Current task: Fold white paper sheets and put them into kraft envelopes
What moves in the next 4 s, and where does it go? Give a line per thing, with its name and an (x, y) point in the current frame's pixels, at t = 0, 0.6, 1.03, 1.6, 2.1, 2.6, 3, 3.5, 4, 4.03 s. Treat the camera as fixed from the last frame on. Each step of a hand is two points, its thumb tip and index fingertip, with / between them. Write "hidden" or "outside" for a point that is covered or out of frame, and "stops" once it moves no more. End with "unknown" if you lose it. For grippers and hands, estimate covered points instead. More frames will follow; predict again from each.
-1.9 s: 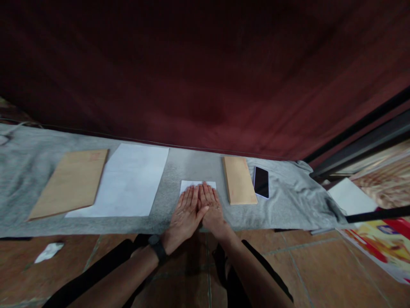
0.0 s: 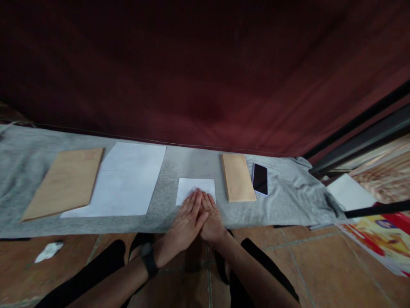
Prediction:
left hand: (203, 214)/(202, 193) (201, 220)/(191, 196) (197, 219)/(185, 195) (188, 214)/(185, 197) (197, 208)/(199, 192) (200, 197)/(195, 183) (196, 196)/(187, 181) (194, 196)/(186, 181) (190, 195)/(189, 182) (189, 194)/(189, 181)
right hand: (194, 216)/(194, 196) (205, 208)/(207, 192) (206, 210)/(212, 194) (190, 208)/(191, 193) (198, 202)/(198, 187) (202, 197)/(202, 184) (203, 196)/(207, 183) (202, 196)/(212, 182) (194, 213)/(196, 196) (194, 213)/(196, 196)

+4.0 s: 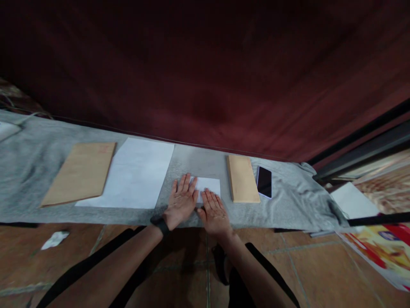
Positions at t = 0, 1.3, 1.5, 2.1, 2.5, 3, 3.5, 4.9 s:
left hand: (196, 192)/(195, 179) (210, 217)/(210, 200) (210, 220)/(211, 201) (211, 225)/(209, 199) (208, 217)/(207, 198) (195, 201)/(192, 185) (202, 197)/(205, 183) (198, 202)/(203, 184)
right hand: (200, 210)/(202, 194) (206, 197)/(206, 185) (207, 194)/(210, 182) (202, 202)/(204, 188) (205, 202)/(209, 188) (208, 202)/(215, 187) (204, 194)/(206, 182) (204, 202)/(209, 186)

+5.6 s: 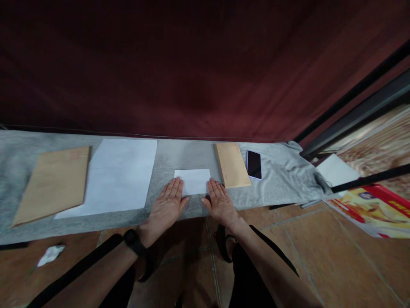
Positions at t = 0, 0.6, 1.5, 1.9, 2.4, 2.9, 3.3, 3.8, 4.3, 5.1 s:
left hand: (186, 198)/(182, 183) (178, 195)/(187, 188) (182, 179)/(182, 175) (177, 179)/(177, 169) (202, 194)/(195, 178) (200, 199)/(189, 180) (198, 198)/(185, 179) (189, 189)/(184, 174) (190, 185)/(191, 171) (182, 181)/(177, 169)
right hand: (203, 200)/(209, 184) (202, 194)/(200, 183) (211, 176)/(212, 162) (189, 195)/(191, 180) (194, 198)/(191, 182) (200, 193)/(199, 179) (200, 193)/(205, 178) (197, 189)/(198, 175) (194, 182)/(196, 171) (198, 184)/(206, 170)

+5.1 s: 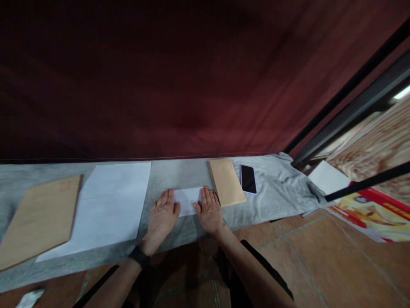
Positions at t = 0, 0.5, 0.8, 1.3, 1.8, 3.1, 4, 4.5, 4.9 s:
folded white paper sheet: (188, 202) (187, 201) (187, 195) (193, 193) (195, 190) (187, 204) stops
right hand: (194, 204)/(201, 190) (190, 210)/(194, 194) (200, 200)/(201, 183) (206, 188)/(202, 189) (200, 195)/(204, 198) (186, 214)/(187, 199) (196, 204)/(198, 191) (196, 203)/(200, 190) (198, 202)/(202, 189)

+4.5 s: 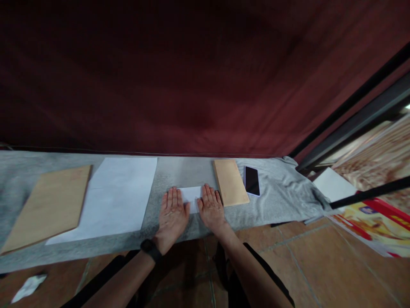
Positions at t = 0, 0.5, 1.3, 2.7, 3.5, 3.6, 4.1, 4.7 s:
left hand: (187, 204)/(179, 190) (193, 208)/(192, 193) (187, 211)/(185, 196) (198, 229)/(195, 209) (191, 223)/(189, 206) (190, 221)/(186, 204) (188, 210)/(189, 195) (183, 202)/(180, 189)
right hand: (199, 200)/(203, 188) (201, 200)/(205, 187) (196, 205)/(200, 192) (193, 216)/(192, 202) (196, 214)/(200, 198) (197, 213)/(201, 197) (199, 205)/(201, 192) (198, 201)/(205, 188)

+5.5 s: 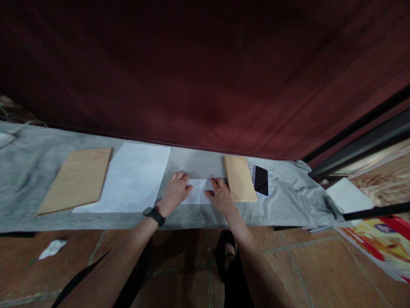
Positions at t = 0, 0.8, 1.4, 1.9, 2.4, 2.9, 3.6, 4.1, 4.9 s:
left hand: (190, 186)/(191, 179) (191, 179)/(191, 180) (183, 198)/(193, 195) (193, 181)/(190, 184) (186, 188)/(189, 186) (187, 190)/(186, 185) (197, 195)/(200, 189) (95, 169)/(57, 167) unknown
right hand: (207, 192)/(210, 179) (214, 183)/(213, 174) (213, 198)/(204, 190) (221, 182)/(218, 178) (219, 187)/(217, 175) (198, 200)/(197, 187) (199, 201)/(200, 186) stops

